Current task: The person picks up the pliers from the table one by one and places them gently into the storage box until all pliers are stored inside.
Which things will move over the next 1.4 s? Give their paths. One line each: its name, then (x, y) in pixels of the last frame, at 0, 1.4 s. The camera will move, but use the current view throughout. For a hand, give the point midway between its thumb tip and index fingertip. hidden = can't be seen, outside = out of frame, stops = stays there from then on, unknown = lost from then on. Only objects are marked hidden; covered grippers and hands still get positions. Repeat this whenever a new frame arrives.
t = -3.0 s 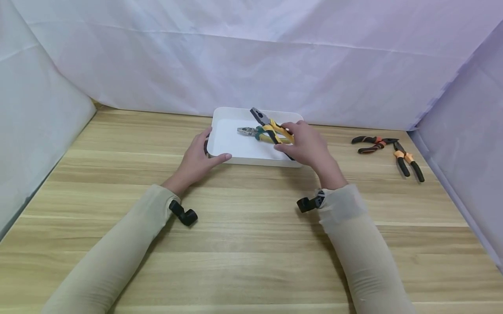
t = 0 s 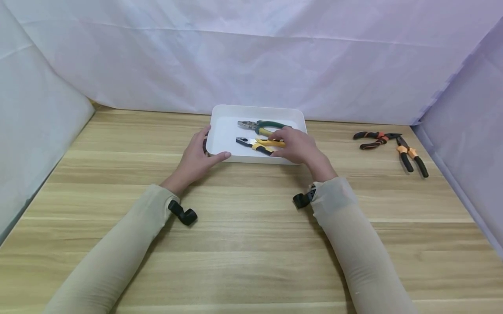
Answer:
right hand: (271, 148) (304, 137)

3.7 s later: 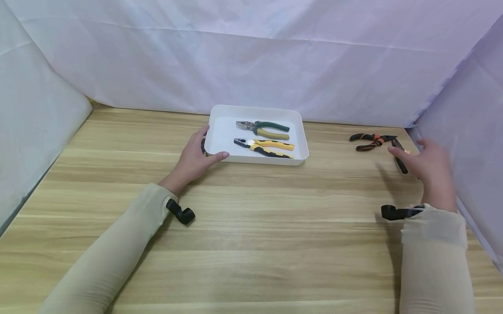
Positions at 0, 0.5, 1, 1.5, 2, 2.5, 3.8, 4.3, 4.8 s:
orange and black combination pliers: (402, 150) (402, 150) (402, 150) (403, 155) (403, 154) (403, 155) (396, 144) (386, 136) (378, 124)
right hand: (414, 142) (413, 153) (411, 159) (410, 164) (410, 165) (409, 167) (403, 149) (389, 143) (383, 129)

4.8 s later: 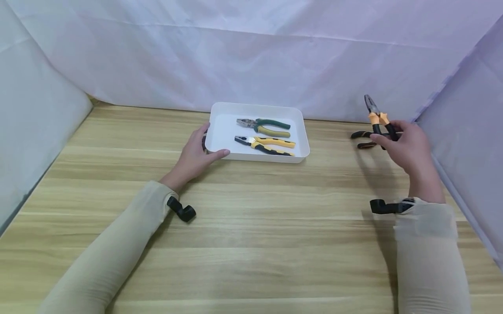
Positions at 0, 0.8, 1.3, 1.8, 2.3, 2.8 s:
orange and black combination pliers: (380, 121) (349, 108) (330, 106) (310, 102) (293, 104) hidden
right hand: (384, 127) (353, 115) (333, 114) (314, 110) (299, 112) unknown

